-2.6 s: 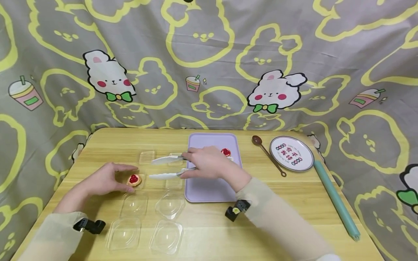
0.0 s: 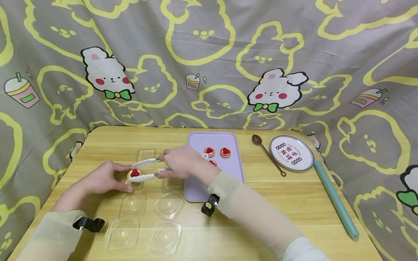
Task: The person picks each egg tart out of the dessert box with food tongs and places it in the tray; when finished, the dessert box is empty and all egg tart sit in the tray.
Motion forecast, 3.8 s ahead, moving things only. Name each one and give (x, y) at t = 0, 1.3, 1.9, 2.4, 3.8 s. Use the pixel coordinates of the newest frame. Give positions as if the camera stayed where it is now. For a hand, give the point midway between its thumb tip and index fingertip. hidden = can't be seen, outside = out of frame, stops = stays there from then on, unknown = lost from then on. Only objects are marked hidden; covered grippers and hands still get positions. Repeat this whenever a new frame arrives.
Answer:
white food tongs: (154, 168) (227, 156) (244, 164) (246, 165) (263, 163)
egg tart with red topping: (135, 174) (206, 155) (225, 163) (227, 166) (227, 166)
right hand: (159, 171) (232, 158) (251, 168) (253, 169) (269, 169)

